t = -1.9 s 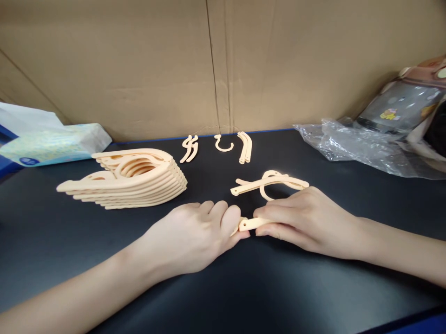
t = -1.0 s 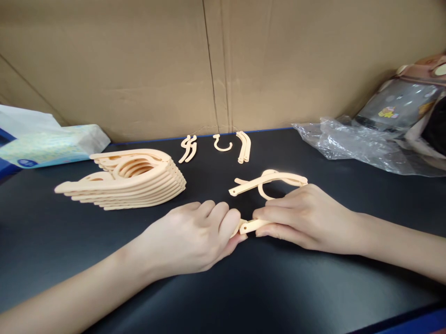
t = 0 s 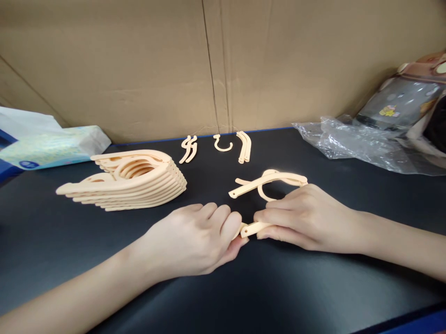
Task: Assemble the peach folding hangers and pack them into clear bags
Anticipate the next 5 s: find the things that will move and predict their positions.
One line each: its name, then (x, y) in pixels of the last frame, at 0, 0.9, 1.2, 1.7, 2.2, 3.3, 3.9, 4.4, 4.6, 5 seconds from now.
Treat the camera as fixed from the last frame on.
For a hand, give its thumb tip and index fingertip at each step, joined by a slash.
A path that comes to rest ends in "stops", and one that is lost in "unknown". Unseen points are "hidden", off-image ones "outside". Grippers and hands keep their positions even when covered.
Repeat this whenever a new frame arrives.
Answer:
peach folding hanger: (268, 205) (268, 203) (264, 206) (266, 212) (274, 210) (275, 207) (276, 209) (272, 205) (264, 207) (260, 213)
left hand: (240, 232)/(221, 237) (245, 243)/(221, 242) (248, 245)/(230, 249) (245, 241)/(228, 244) (249, 249)/(227, 248) (233, 226)/(249, 222) (252, 273)/(246, 232) (234, 229)/(244, 220) (234, 219)/(244, 208) (229, 210)/(228, 206)
right hand: (262, 229)/(259, 226) (263, 231)/(263, 227) (255, 240)/(262, 233) (267, 231)/(271, 216) (270, 190)/(263, 187) (276, 177)/(266, 177) (274, 178)/(264, 176) (273, 185)/(263, 184) (271, 197)/(262, 198) (263, 214)/(258, 207)

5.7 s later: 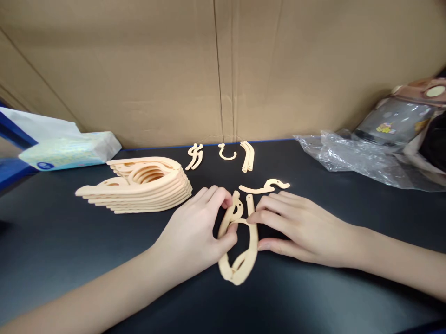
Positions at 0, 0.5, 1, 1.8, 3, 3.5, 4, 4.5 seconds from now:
peach folding hanger: (240, 237) (228, 221) (229, 223) (228, 224) (229, 224) (228, 225) (234, 223) (234, 225)
small peach hanger end piece: (265, 187) (265, 187) (265, 187) (266, 186) (272, 195) (275, 209) (277, 208) (277, 205)
left hand: (231, 223)/(229, 214) (224, 207)/(229, 207) (222, 208)/(228, 209) (217, 207)/(227, 209) (210, 214)/(229, 210) (212, 213)/(229, 211) (234, 220)/(239, 217) (241, 248)/(240, 248)
right hand: (258, 244)/(252, 227) (265, 230)/(261, 226) (266, 229)/(257, 221) (287, 180)/(278, 188) (283, 207)/(282, 212) (270, 216)/(282, 217) (274, 211)/(282, 208) (276, 212)/(273, 215)

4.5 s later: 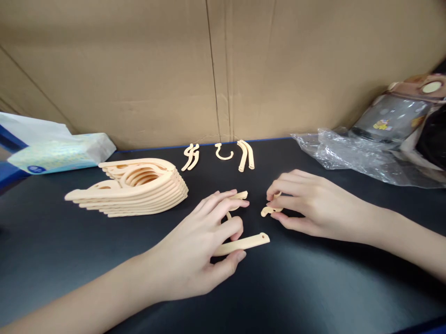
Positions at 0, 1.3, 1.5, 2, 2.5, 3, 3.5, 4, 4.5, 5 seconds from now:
peach folding hanger: (230, 226) (233, 222) (234, 222) (238, 224) (240, 226) (240, 226) (239, 226) (241, 228) (226, 230) (224, 230)
small peach hanger end piece: (273, 206) (272, 208) (272, 208) (272, 215) (272, 218) (272, 221) (273, 220) (274, 227) (276, 241) (249, 223)
left hand: (238, 250)/(236, 250) (239, 230)/(230, 238) (240, 231)/(239, 237) (239, 233)/(237, 246) (238, 234)/(238, 247) (239, 236)/(238, 248) (239, 234)/(239, 246) (238, 237)/(240, 246) (224, 224)/(231, 222) (224, 208)/(224, 198)
right hand: (273, 213)/(270, 215) (268, 215)/(269, 221) (264, 224)/(266, 222) (264, 223)/(279, 226) (266, 224)/(279, 221) (267, 225)/(280, 221) (267, 223)/(279, 224) (266, 227)/(280, 224) (279, 243)/(277, 247) (275, 235)/(255, 243)

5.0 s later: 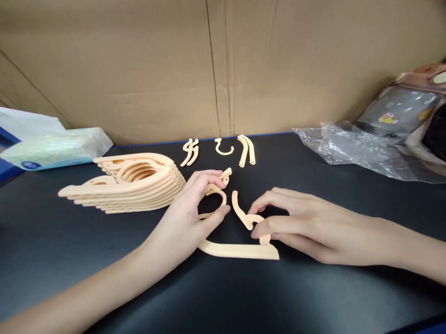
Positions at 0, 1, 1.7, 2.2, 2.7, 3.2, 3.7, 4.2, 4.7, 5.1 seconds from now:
peach folding hanger: (224, 226) (228, 229) (233, 221) (232, 220) (231, 222) (260, 236) (266, 234) (255, 224) (248, 210) (251, 210)
small peach hanger end piece: (251, 219) (245, 244) (246, 225) (242, 222) (247, 215) (265, 209) (257, 206) (242, 205) hidden hidden
left hand: (225, 204)/(225, 194) (234, 214)/(232, 188) (236, 223)/(248, 201) (230, 223)/(248, 203) (221, 207)/(242, 199) (229, 224)/(248, 205) (234, 235)/(254, 208) (243, 243)/(251, 193) (236, 228)/(248, 195) (238, 229)/(248, 193)
right hand: (277, 231)/(257, 240) (275, 257)/(249, 259) (270, 232)/(255, 234) (267, 229)/(251, 229) (271, 217)/(250, 219) (271, 196)/(261, 196) (268, 214)/(266, 215) (263, 234)/(253, 217) (266, 200)/(277, 209) (268, 200)/(284, 211)

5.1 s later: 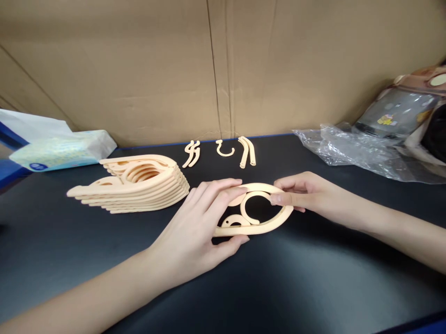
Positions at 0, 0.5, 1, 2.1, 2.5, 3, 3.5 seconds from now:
peach folding hanger: (251, 210) (251, 211) (249, 220) (125, 164) (128, 169) stops
left hand: (239, 228)/(248, 193) (245, 234)/(252, 197) (247, 246)/(257, 204) (122, 180)/(135, 142) (119, 181)/(128, 148) unknown
right hand: (267, 200)/(284, 211) (267, 204)/(276, 215) (265, 217)/(274, 223) (266, 189)/(264, 206) (266, 193)/(264, 207) stops

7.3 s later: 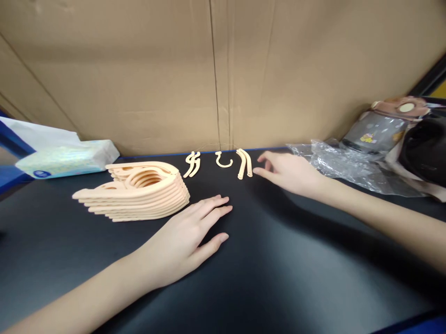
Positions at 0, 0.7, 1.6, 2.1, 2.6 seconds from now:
pair of curved peach hanger arms: (245, 162) (254, 162) (248, 228) (248, 238) (248, 238)
left hand: (223, 235)/(233, 210) (221, 236)/(233, 212) (230, 243)/(234, 227) (227, 253)/(238, 239) (227, 254)/(239, 237)
right hand: (257, 168)/(261, 163) (254, 164)/(265, 170) (257, 234)/(259, 226) (257, 247)/(263, 237) (258, 257)/(259, 234)

